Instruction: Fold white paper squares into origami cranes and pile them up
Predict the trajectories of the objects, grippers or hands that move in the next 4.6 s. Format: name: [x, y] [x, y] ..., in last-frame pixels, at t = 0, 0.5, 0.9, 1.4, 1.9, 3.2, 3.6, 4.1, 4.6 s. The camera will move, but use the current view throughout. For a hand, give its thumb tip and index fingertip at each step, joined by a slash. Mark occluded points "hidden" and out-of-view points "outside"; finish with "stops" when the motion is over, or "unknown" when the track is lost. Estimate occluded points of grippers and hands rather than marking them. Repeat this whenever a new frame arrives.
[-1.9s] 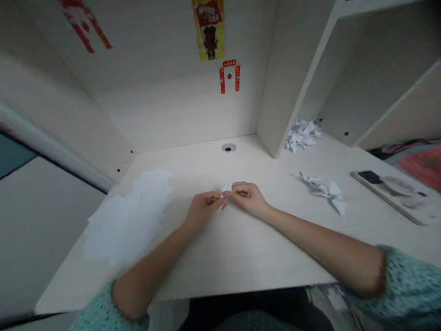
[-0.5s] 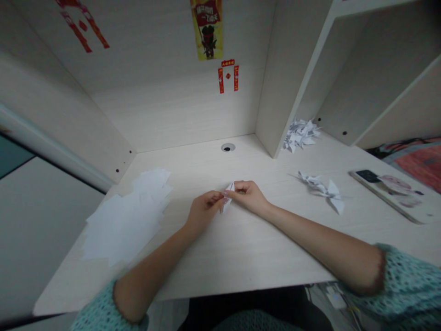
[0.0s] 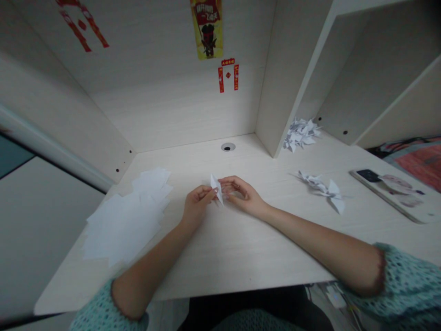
right hand: [225, 195]/[220, 182] [223, 197]/[219, 182] [223, 199]/[219, 183] [223, 201]/[220, 184] [221, 202]/[221, 185] [223, 204]/[217, 195] [224, 202]/[216, 197] [225, 204]/[217, 199] [224, 199]/[222, 198]

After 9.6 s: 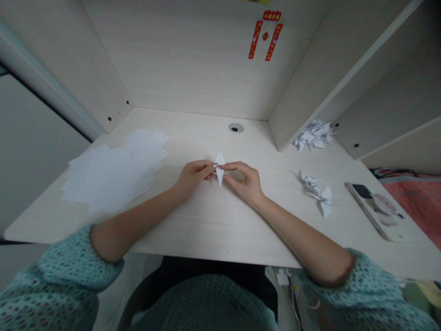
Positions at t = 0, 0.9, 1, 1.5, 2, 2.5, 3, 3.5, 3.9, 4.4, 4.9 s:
right hand: [222, 176]/[220, 169] [221, 173]/[223, 173] [221, 172]/[223, 173] [222, 172]/[224, 171] [221, 174]/[220, 170] [224, 169]/[221, 166] [219, 174]/[222, 180] [218, 175]/[220, 180] [218, 175]/[221, 181] [220, 175]/[220, 167] [221, 175]/[219, 167]

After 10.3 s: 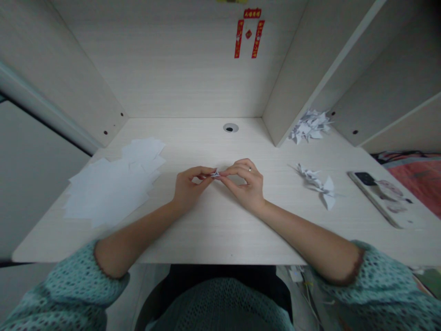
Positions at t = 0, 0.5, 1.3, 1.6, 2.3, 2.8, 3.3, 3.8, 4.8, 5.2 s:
right hand: [219, 177]/[221, 177] [222, 175]/[222, 178] [218, 173]/[219, 174] [222, 168]/[222, 168] [227, 163]/[227, 167] [224, 166]/[223, 164] [220, 170]/[220, 170] [221, 168]/[220, 169] [223, 168]/[221, 168] [220, 172]/[219, 171]

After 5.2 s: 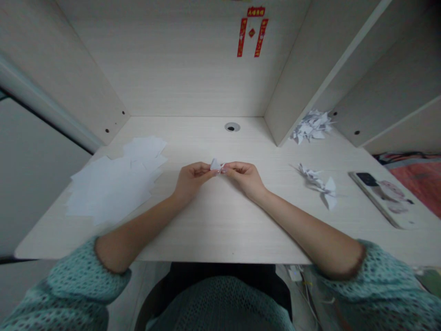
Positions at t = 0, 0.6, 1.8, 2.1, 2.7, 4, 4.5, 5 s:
right hand: [223, 170]/[222, 169] [227, 165]/[224, 159] [229, 165]/[225, 161] [225, 168]/[224, 167] [227, 168]/[227, 167] [227, 167]/[226, 167] [228, 164]/[228, 170] [226, 164]/[226, 172]

